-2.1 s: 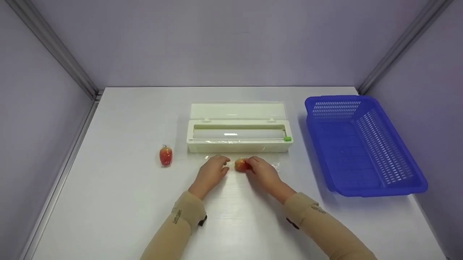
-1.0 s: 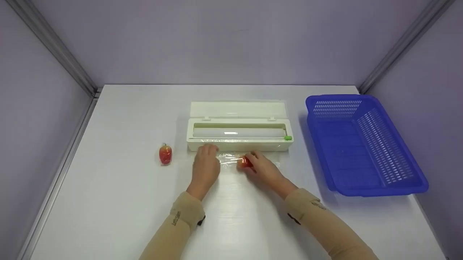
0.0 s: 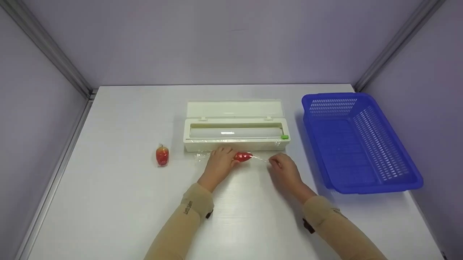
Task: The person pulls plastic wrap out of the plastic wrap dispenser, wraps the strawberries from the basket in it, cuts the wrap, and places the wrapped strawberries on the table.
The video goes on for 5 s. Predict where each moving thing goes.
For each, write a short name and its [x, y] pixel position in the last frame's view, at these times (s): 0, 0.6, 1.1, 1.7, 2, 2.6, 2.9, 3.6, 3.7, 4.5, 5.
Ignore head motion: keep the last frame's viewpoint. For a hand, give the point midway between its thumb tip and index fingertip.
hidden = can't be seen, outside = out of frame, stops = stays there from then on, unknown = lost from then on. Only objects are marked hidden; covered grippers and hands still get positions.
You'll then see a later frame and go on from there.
left hand: [239, 156] [244, 152] [244, 153] [241, 154] [240, 154] [274, 140] [285, 136] [280, 136] [274, 137] [200, 140] [198, 136]
right hand: [270, 160] [278, 152] [283, 149] [280, 135] stops

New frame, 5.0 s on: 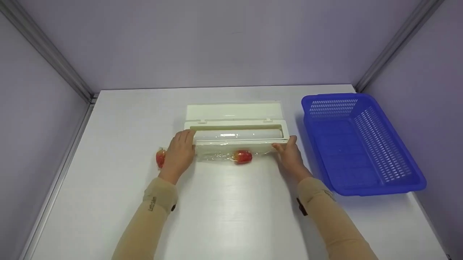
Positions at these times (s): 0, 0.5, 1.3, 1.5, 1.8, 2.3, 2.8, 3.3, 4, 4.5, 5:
red and yellow strawberry: [242, 157] [247, 157] [247, 168] [247, 173] [246, 174] [244, 167] [240, 164] [239, 159] [236, 158] [236, 177] [233, 188]
clear plastic wrap sheet: [235, 155] [238, 155] [241, 165] [241, 169] [240, 169] [240, 165] [239, 163] [238, 160] [235, 159] [235, 175] [236, 183]
left hand: [197, 139] [247, 157] [246, 165] [246, 170] [245, 171] [242, 160] [237, 157] [230, 155] [234, 162] [239, 175] [239, 181]
right hand: [280, 140] [280, 139] [273, 152] [258, 169] [251, 173] [253, 166] [245, 163] [244, 158] [240, 157] [240, 173] [239, 186]

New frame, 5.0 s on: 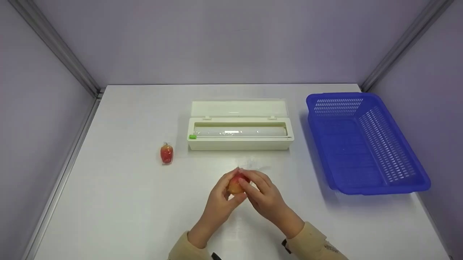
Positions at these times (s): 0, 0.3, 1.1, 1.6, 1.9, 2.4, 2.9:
red and yellow strawberry: [237, 183] [240, 182] [240, 182] [226, 179] [201, 185] [171, 176] [163, 176]
clear plastic wrap sheet: [239, 178] [242, 178] [241, 180] [226, 178] [201, 184] [171, 175] [163, 175]
left hand: [243, 177] [244, 179] [242, 182] [223, 179] [198, 185] [170, 177] [165, 174]
right hand: [242, 181] [250, 172] [249, 173] [230, 177] [205, 181] [174, 172] [168, 173]

